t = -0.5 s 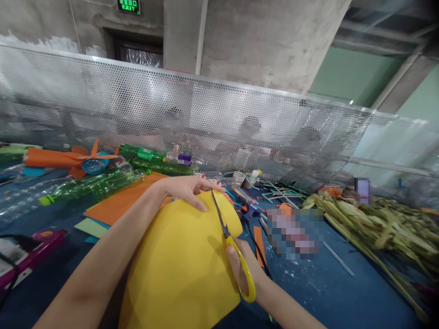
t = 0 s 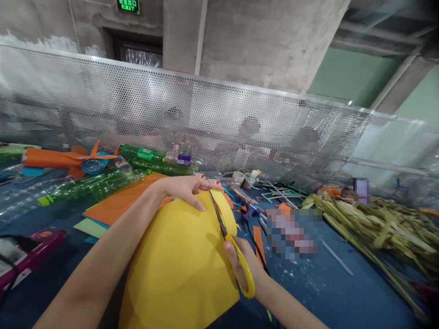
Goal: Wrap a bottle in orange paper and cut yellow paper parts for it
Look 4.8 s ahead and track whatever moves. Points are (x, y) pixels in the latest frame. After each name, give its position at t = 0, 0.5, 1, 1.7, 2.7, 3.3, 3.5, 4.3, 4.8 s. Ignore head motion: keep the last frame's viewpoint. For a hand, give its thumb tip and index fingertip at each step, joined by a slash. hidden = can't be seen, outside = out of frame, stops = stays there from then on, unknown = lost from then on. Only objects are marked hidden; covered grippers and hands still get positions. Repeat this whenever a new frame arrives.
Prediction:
scissors with yellow and red handles: (228, 239) (240, 227) (236, 225) (232, 244) (232, 240) stops
large yellow paper sheet: (180, 260) (177, 261) (146, 234) (142, 225) stops
yellow paper strip: hidden (209, 200) (167, 199) (211, 211) (212, 220) (218, 218) (219, 218) (218, 220) (218, 216)
left hand: (204, 212)/(226, 189) (197, 211)/(218, 192) (162, 193)/(171, 193) (213, 185)/(222, 169) (205, 206)/(206, 209) (210, 214)/(212, 220) (211, 215)/(213, 221) (212, 217)/(215, 222) (209, 211)/(209, 214)
right hand: (222, 240)/(216, 253) (237, 232)/(233, 243) (238, 225)/(246, 230) (225, 229)/(228, 209) (220, 229)/(222, 235) (229, 222)/(232, 225) (228, 223)/(232, 228) (227, 223)/(233, 230) (230, 219)/(233, 221)

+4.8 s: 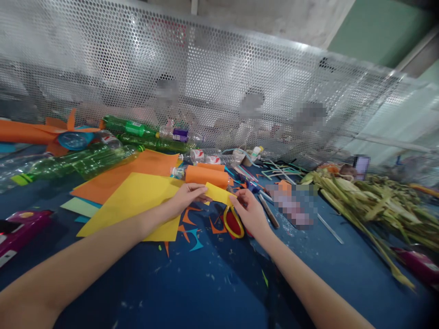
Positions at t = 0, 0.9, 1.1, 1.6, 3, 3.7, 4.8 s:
yellow paper strip: (219, 194) (219, 192) (219, 192) (219, 192) (216, 192) (217, 193) (206, 219)
left hand: (209, 189)/(209, 192) (208, 187)/(208, 189) (208, 187)/(208, 189) (207, 187)/(207, 188) (206, 186)/(207, 191) (207, 187)/(206, 192) (218, 208)/(218, 210)
right hand: (231, 197)/(235, 199) (233, 196)/(235, 193) (233, 196)/(237, 192) (235, 194)/(238, 193) (231, 198)/(233, 201) (233, 196)/(234, 200) (223, 207)/(224, 209)

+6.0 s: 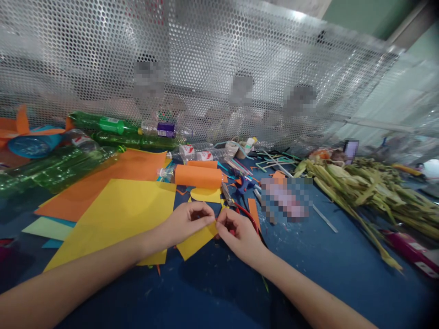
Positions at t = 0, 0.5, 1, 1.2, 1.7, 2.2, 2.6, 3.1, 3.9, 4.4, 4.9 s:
yellow paper strip: (197, 240) (194, 233) (205, 214) (204, 207) (203, 214) (203, 217) (203, 219) (215, 205) (203, 215) (210, 209) (209, 213)
left hand: (213, 219)/(214, 223) (211, 211)/(209, 214) (210, 210)/(213, 212) (206, 204)/(208, 209) (208, 207)/(203, 213) (209, 209)/(203, 216) (208, 211)/(194, 218) (209, 213)/(211, 218) (198, 194)/(211, 214) (205, 211)/(214, 207) (206, 216)/(214, 213)
right hand: (217, 225)/(219, 230) (215, 220)/(216, 226) (224, 206)/(226, 215) (224, 207)/(227, 197) (218, 217)/(214, 204) (224, 215)/(219, 208) (216, 220)/(214, 207) (222, 213)/(219, 203) (222, 205)/(224, 201) (227, 202)/(229, 198) (226, 203)/(229, 198)

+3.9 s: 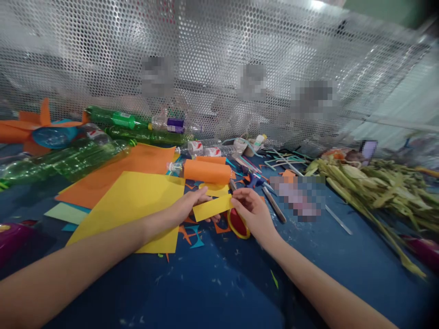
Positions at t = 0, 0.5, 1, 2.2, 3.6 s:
yellow paper strip: (213, 207) (220, 202) (218, 206) (210, 227) (208, 216)
left hand: (208, 186)/(221, 207) (215, 204)/(223, 201) (216, 208)/(224, 207) (219, 214)/(221, 215) (217, 203)/(215, 212)
right hand: (233, 199)/(234, 195) (237, 196)/(239, 193) (236, 197)/(239, 192) (227, 206)/(228, 211) (232, 208)/(228, 194)

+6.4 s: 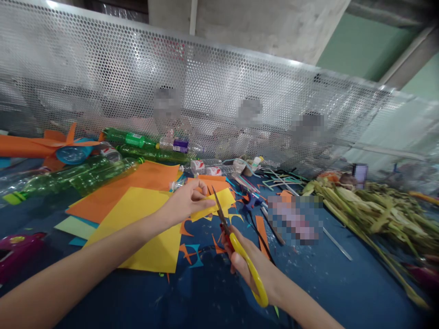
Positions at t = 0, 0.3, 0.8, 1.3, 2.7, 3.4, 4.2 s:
scissors with yellow and red handles: (230, 234) (229, 234) (234, 227) (234, 229) (232, 229) (242, 222) (244, 220)
yellow paper strip: (213, 205) (212, 205) (217, 200) (218, 200) (215, 202) (201, 206) (212, 233)
left hand: (216, 202)/(206, 196) (216, 203)/(206, 196) (214, 206)/(208, 200) (214, 205)/(213, 202) (213, 208)/(213, 203) (208, 207)/(206, 206) (212, 226)/(213, 224)
right hand: (229, 254)/(222, 244) (229, 253)/(224, 244) (233, 242)/(225, 238) (232, 247)/(225, 229) (228, 238)/(231, 248) (243, 224)/(251, 229) (223, 234)/(224, 233)

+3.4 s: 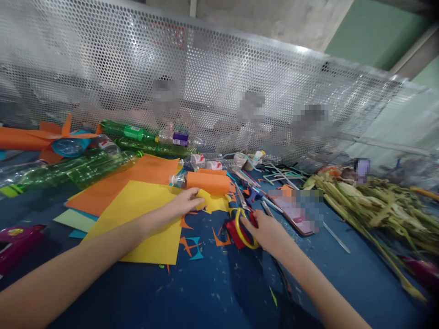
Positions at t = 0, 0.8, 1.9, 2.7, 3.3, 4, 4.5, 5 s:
yellow paper strip: (202, 199) (212, 226) (212, 231) stops
left hand: (208, 201)/(207, 200) (212, 219)/(214, 217) (206, 234)/(210, 235) (205, 233)/(210, 237) (205, 236)/(211, 241) (206, 239)/(211, 240) (207, 234)/(208, 239) (208, 235)/(205, 239)
right hand: (244, 217)/(251, 222) (224, 228)/(225, 226) (217, 238)/(216, 235) (220, 235)/(218, 235) (220, 238)/(219, 240) (221, 235)/(213, 237) (220, 238)/(214, 240) (219, 237)/(218, 243)

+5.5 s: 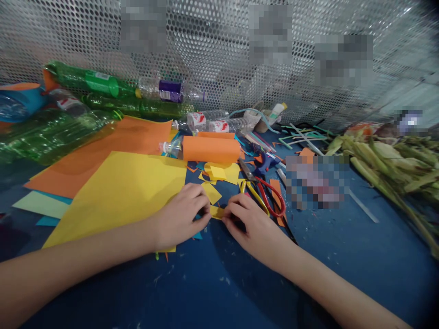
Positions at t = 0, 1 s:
left hand: (211, 212)/(206, 215) (216, 216)/(216, 218)

